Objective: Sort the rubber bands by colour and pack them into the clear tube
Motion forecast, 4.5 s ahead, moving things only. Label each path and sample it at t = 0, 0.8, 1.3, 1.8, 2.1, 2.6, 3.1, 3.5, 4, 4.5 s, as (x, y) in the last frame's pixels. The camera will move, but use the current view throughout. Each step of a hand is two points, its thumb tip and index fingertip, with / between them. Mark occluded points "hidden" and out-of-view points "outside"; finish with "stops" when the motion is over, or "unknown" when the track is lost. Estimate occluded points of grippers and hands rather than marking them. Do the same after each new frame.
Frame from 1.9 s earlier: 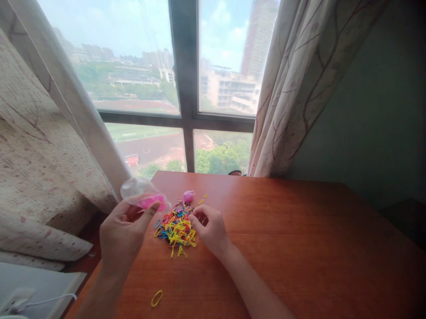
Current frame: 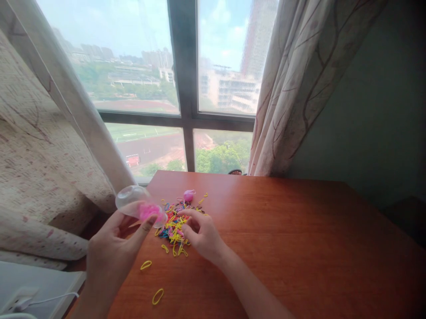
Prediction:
clear plastic tube: (140, 206) (169, 209) (153, 204) (154, 200) (146, 192) (160, 185) (177, 200) (162, 195) (159, 188) (165, 185)
left hand: (157, 219)/(146, 207) (179, 218)/(176, 212) (166, 210)/(161, 204) (166, 208)/(158, 197) (164, 203)/(154, 191) (173, 195)/(165, 186) (185, 208)/(183, 204) (172, 202)/(167, 195) (173, 198)/(165, 187) (179, 199)/(170, 186)
right hand: (184, 230)/(176, 219) (166, 255)/(164, 224) (170, 240)/(167, 215) (180, 228)/(174, 218) (195, 212)/(192, 207) (199, 209)/(195, 207) (172, 237)/(173, 210) (183, 223)/(180, 215) (202, 207)/(198, 207) (200, 211)/(195, 211)

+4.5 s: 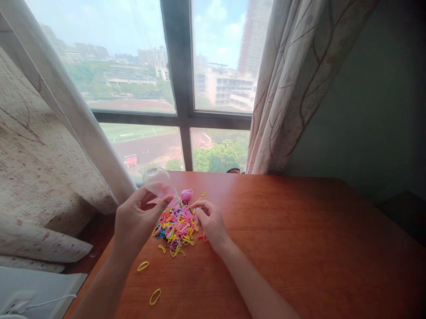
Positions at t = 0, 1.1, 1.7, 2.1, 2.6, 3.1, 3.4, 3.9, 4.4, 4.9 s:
clear plastic tube: (160, 185) (151, 194) (152, 192) (168, 188) (180, 189) (181, 193) stops
pink tube cap: (186, 195) (186, 195) (186, 195) (195, 184) stops
left hand: (174, 199)/(166, 186) (159, 201)/(146, 182) (151, 193)/(139, 179) (168, 187)/(164, 181) (180, 192)/(175, 184) (230, 224)/(233, 224) (253, 230)/(260, 240) stops
right hand: (196, 211)/(192, 210) (198, 205)/(194, 201) (196, 200)/(193, 192) (192, 187)/(189, 183) (207, 183)/(204, 179) (233, 212)/(224, 216) (251, 217)/(235, 225) (243, 219)/(235, 234) stops

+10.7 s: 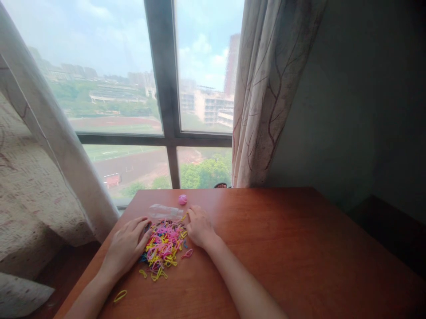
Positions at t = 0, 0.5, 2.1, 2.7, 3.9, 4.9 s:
pile of coloured rubber bands: (164, 246) (169, 245) (209, 262) (217, 261) (208, 264) (208, 264)
left hand: (152, 230)/(151, 223) (166, 246)/(168, 230) outside/(158, 277) (213, 255)/(215, 239) (172, 226)/(172, 219) (145, 244)/(144, 232)
right hand: (189, 222)/(185, 213) (186, 237)/(180, 227) (230, 224)/(227, 218) (230, 225)/(222, 222) (224, 224)/(216, 225) (209, 225)/(205, 221)

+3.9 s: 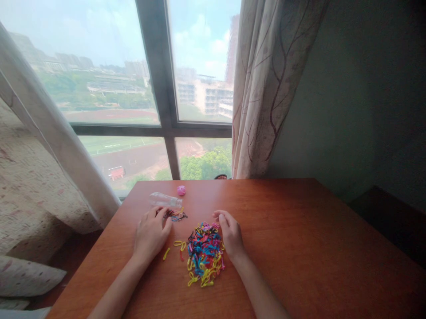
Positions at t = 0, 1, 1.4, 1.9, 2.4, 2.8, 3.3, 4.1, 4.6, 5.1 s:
left hand: (169, 217)/(169, 210) (142, 234)/(141, 223) (149, 231)/(153, 233) (187, 241)/(193, 243) (167, 251)/(178, 234) (180, 248)/(184, 229) (184, 237)/(192, 221) (206, 231)/(210, 222) (196, 226)/(201, 215) (194, 223)/(200, 213)
right hand: (221, 215)/(213, 216) (207, 216)/(202, 212) (192, 213)/(187, 215) (200, 226)/(193, 234) (220, 218)/(211, 218) (204, 228)/(198, 222) (213, 218)/(204, 217) (218, 220)/(210, 217) (214, 220)/(205, 216) (211, 217)/(201, 218)

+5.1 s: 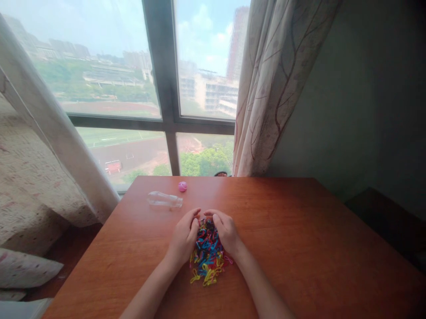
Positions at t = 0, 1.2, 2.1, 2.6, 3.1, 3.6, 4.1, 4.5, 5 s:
clear plastic tube: (165, 200) (165, 200) (165, 200) (165, 200) (165, 202) (205, 209) stops
pink tube cap: (182, 186) (182, 186) (182, 186) (182, 186) (180, 186) (213, 196) (210, 199) stops
left hand: (197, 219)/(202, 210) (190, 243)/(189, 234) (199, 290)/(200, 287) (184, 250)/(181, 256) (161, 207)/(161, 194) (196, 213)/(199, 199) (189, 216)/(187, 198) (201, 249)/(200, 233) (200, 236)/(198, 219)
right hand: (214, 213)/(204, 214) (229, 234)/(225, 225) (221, 286)/(221, 285) (220, 240)/(223, 251) (176, 188)/(177, 182) (208, 195)/(207, 190) (229, 198)/(223, 191) (225, 230)/(218, 229) (226, 227)/(216, 221)

